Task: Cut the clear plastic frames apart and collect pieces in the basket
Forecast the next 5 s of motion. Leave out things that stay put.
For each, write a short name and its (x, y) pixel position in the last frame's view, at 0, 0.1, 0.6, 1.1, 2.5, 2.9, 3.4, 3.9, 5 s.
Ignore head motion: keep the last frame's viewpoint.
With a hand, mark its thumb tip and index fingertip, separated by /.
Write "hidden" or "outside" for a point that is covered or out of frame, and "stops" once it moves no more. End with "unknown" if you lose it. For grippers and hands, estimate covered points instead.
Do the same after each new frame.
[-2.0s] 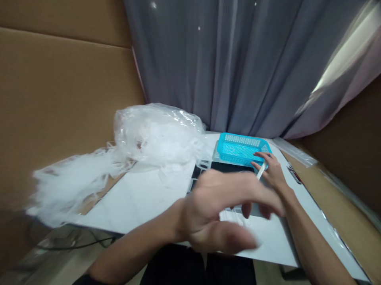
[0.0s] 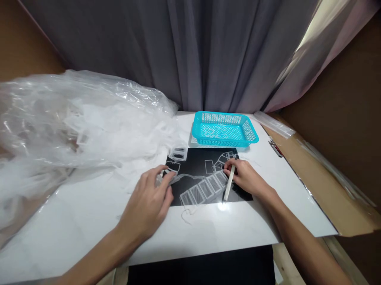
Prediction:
slim white craft knife: (229, 183) (230, 181) (261, 165) (262, 173) (250, 183) (251, 181) (251, 180) (253, 186) (257, 173)
left hand: (171, 186)/(175, 173) (190, 196)/(197, 182) (196, 206)/(201, 198) (182, 196)/(187, 203) (226, 223)/(229, 198) (227, 224)/(231, 198) (228, 225)/(230, 200) stops
right hand: (226, 170)/(225, 171) (225, 168)/(227, 170) (238, 154)/(231, 165) (233, 163)/(232, 164) (231, 187)/(229, 186) (234, 186)/(231, 187) (235, 186)/(234, 188) (234, 190)/(231, 191) (236, 165)/(243, 172)

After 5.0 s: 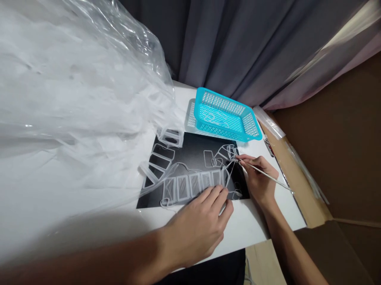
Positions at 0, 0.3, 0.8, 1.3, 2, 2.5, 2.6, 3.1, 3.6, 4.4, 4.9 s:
slim white craft knife: (266, 174) (264, 171) (277, 157) (299, 125) (282, 172) (260, 192) (262, 192) (261, 190) (255, 185) (259, 185) (261, 190)
single clear plastic frame piece: (230, 169) (232, 165) (252, 124) hidden hidden hidden hidden hidden hidden hidden hidden
right hand: (242, 162)/(248, 170) (242, 155)/(244, 162) (259, 133)/(251, 136) (263, 117)/(271, 123) (251, 166)/(253, 169) (234, 190)/(235, 193) (234, 190)/(236, 193) (232, 190)/(236, 194) (230, 187)/(233, 191) (232, 188)/(237, 191) (232, 189)/(237, 195)

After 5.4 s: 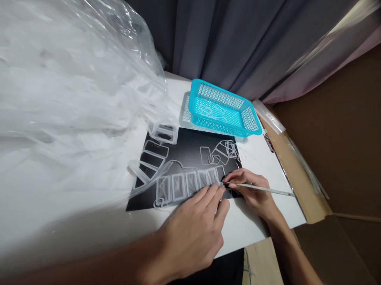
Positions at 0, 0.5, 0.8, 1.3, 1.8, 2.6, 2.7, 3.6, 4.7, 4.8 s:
slim white craft knife: (262, 188) (260, 184) (259, 185) (260, 183) (265, 197) (265, 198) (265, 192) (275, 108) (256, 189) (256, 188)
single clear plastic frame piece: (220, 173) (220, 173) (220, 173) (220, 173) (220, 173) (222, 174) (222, 174) (244, 116) hidden hidden
left hand: (222, 224)/(225, 204) (223, 227)/(223, 207) (222, 226)/(223, 207) (222, 226)/(224, 207) (223, 227)/(224, 210) (221, 233)/(223, 211) (222, 234)/(222, 212) (226, 234)/(224, 208) (221, 248)/(223, 211) (221, 249)/(223, 211)
right hand: (230, 184)/(233, 191) (232, 186)/(236, 191) (231, 187)/(236, 191) (231, 186)/(236, 190) (232, 191)/(236, 196) (236, 182)/(233, 188) (235, 177)/(235, 184) (246, 113)/(254, 118) (227, 191)/(229, 194) (226, 192)/(229, 193)

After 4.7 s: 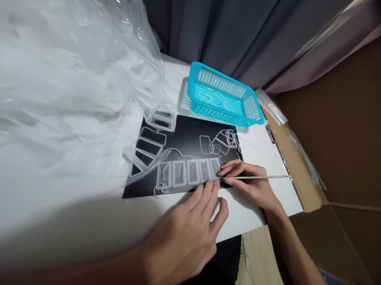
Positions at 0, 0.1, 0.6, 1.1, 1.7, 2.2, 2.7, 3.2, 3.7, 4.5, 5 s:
slim white craft knife: (256, 177) (256, 176) (255, 177) (257, 179) (259, 182) (259, 182) (263, 188) (261, 198) (262, 189) (261, 179) (261, 181)
right hand: (226, 180)/(229, 182) (226, 180)/(229, 182) (225, 179)/(228, 181) (226, 179)/(227, 182) (227, 178)/(225, 178) (228, 179)/(225, 179) (229, 184)/(230, 186) (227, 187)/(226, 189) (228, 184)/(228, 186) (228, 178)/(228, 179) (228, 180)/(226, 180)

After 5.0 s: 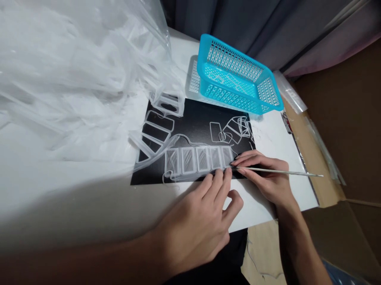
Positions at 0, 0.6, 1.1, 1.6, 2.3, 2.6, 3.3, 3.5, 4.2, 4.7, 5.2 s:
slim white craft knife: (279, 172) (282, 190) (275, 184) (270, 168) (287, 185) (278, 186) (272, 163) (270, 186) (276, 158) (278, 150) (340, 65)
single clear plastic frame piece: hidden hidden hidden hidden hidden hidden hidden hidden (227, 153) (236, 146) (274, 73)
right hand: (239, 169)/(237, 170) (237, 172)/(239, 179) (236, 163)/(233, 169) (237, 150)/(235, 155) (238, 170)/(239, 173) (234, 173)/(234, 175) (232, 169)/(232, 171) (232, 170)/(229, 173) (237, 149)/(235, 150) (251, 129)/(247, 134) (282, 64)/(281, 72)

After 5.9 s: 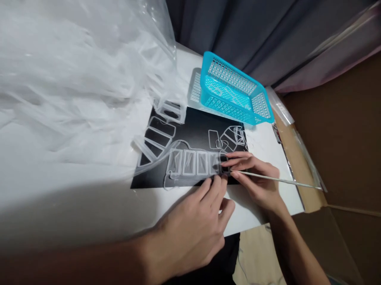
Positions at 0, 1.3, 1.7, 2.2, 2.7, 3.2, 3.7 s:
slim white craft knife: (275, 179) (268, 173) (269, 190) (271, 197) (268, 191) (311, 126) (301, 139)
single clear plastic frame piece: (224, 162) (233, 162) (232, 162) (232, 162) (227, 160) (281, 92) hidden
right hand: (233, 175)/(234, 177) (233, 174)/(233, 176) (232, 178)/(234, 184) (232, 177)/(235, 185) (236, 167)/(235, 173) (280, 100)/(278, 106) (250, 119)/(254, 124)

